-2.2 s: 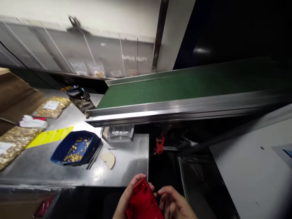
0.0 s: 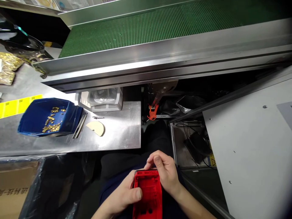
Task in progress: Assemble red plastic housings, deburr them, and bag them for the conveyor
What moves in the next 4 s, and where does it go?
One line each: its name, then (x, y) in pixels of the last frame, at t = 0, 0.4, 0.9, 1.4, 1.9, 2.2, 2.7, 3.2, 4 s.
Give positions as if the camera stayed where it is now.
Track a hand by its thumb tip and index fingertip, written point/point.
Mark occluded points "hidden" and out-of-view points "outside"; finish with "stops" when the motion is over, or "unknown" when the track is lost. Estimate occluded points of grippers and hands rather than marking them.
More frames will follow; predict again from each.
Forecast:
red plastic housing with black trim: (148, 194) (148, 195) (148, 195) (142, 186) (142, 187) (130, 192) (101, 212) (74, 205) (110, 198)
small metal clipper: (98, 117) (98, 117) (98, 117) (98, 117) (98, 117) (98, 117) (98, 117) (100, 121) (127, 155)
left hand: (142, 194)/(154, 182) (142, 193)/(155, 183) (141, 189)/(155, 176) (130, 176)/(149, 159) (135, 186)/(149, 167) (118, 188)/(137, 167) (80, 211)/(112, 178) (54, 201)/(95, 177) (95, 202)/(121, 165)
right hand: (155, 157)/(149, 164) (155, 156)/(148, 163) (156, 155)/(152, 164) (164, 142)/(160, 145) (146, 154)/(141, 152) (137, 136)/(131, 134) (92, 123)/(94, 122) (95, 123)/(99, 122) (118, 161)/(118, 155)

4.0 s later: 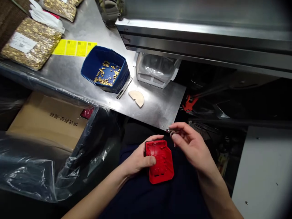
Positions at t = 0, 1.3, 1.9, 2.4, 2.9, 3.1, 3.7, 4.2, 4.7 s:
red plastic housing with black trim: (160, 161) (173, 166) (174, 160) (173, 161) (173, 161) (173, 161) (168, 156) (166, 137) (162, 131)
small metal clipper: (172, 131) (172, 145) (166, 145) (167, 146) (173, 140) (178, 114) (166, 104) stops
left hand: (156, 160)/(163, 137) (180, 166)/(177, 142) (180, 155)/(180, 139) (180, 158)/(179, 140) (178, 157)/(178, 141) (176, 158)/(175, 139) (163, 150)/(167, 134) (149, 124)/(161, 128) (155, 138)/(154, 121)
right hand: (172, 134)/(170, 128) (178, 150)/(175, 146) (174, 150)/(168, 146) (176, 150)/(170, 146) (179, 143)/(178, 138) (177, 118)/(180, 113) (170, 110)/(169, 107) (175, 141)/(170, 145) (176, 141)/(167, 143)

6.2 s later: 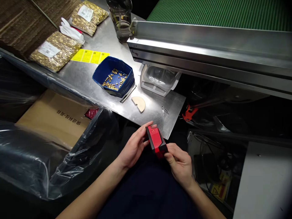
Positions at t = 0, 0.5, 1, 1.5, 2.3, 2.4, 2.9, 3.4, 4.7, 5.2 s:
red plastic housing with black trim: (156, 141) (160, 143) (160, 143) (162, 142) (160, 148) (159, 149) (164, 135) (157, 146) (138, 162) (142, 163)
beige half-round scraper: (139, 104) (139, 104) (139, 104) (139, 104) (139, 104) (139, 104) (139, 104) (139, 104) (150, 168) (141, 169)
left hand: (146, 128)/(153, 123) (158, 142)/(157, 125) (158, 142)/(159, 126) (162, 149)/(160, 127) (161, 137)/(164, 134) (157, 132)/(163, 133) (163, 148)/(158, 124) (143, 134)/(157, 124) (136, 140)/(147, 143) (140, 143)/(150, 145)
right hand: (164, 155)/(159, 156) (165, 150)/(161, 154) (165, 151)/(161, 156) (166, 147)/(161, 151) (161, 143)/(156, 141) (160, 141)/(156, 139) (172, 127)/(165, 128) (164, 134)/(158, 136) (151, 174)/(153, 171) (148, 175)/(151, 174)

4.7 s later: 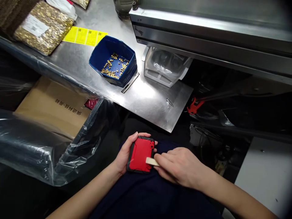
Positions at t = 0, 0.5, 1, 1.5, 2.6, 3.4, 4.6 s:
beige half-round scraper: (153, 162) (144, 162) (152, 163) (148, 159) (151, 159) (148, 154) (152, 151)
left hand: (139, 133)/(150, 136) (143, 136)/(153, 138) (142, 135)/(153, 138) (144, 136)/(153, 139) (145, 136)/(152, 139) (141, 135)/(149, 138) (140, 135)/(148, 137)
right hand: (154, 168)/(156, 164) (151, 169)/(154, 167) (152, 165)/(154, 163) (150, 164)/(155, 164) (154, 164)/(157, 164) (152, 159)/(156, 161) (153, 155)/(156, 155)

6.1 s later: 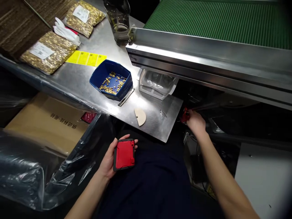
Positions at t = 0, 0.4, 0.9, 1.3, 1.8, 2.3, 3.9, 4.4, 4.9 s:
red plastic housing with black trim: (125, 154) (124, 153) (127, 155) (129, 162) (125, 149) (139, 154) (159, 130) stops
orange air blow gun: (185, 116) (185, 118) (151, 161) (162, 155) (163, 156) (154, 149) (187, 114) stops
left hand: (120, 137)/(129, 135) (120, 137)/(129, 136) (130, 143)/(133, 141) (131, 175)/(137, 144) (116, 140)/(121, 139) (133, 161)/(146, 138) (163, 87)/(161, 88) (164, 78)/(160, 76) unknown
right hand: (187, 115)/(186, 110) (189, 119)/(183, 113) (159, 163)/(160, 159) (169, 158)/(172, 159) (167, 161)/(173, 161) (162, 151)/(165, 151) (178, 132)/(176, 131) (183, 137)/(179, 136) (183, 139)/(180, 139)

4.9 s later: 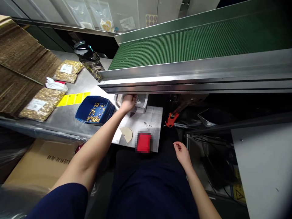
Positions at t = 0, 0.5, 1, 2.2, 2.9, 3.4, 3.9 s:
red plastic housing with black trim: (144, 142) (144, 142) (144, 142) (160, 137) (162, 146) stops
small clear plastic bag: hidden (152, 129) (139, 129) (139, 145) (154, 137) (155, 138) (155, 141)
right hand: (175, 144)/(174, 145) (146, 136)/(151, 133) (154, 139)/(154, 140) (161, 143)/(161, 142) (162, 152)/(164, 154) (162, 152)/(162, 151) (163, 157)/(162, 156)

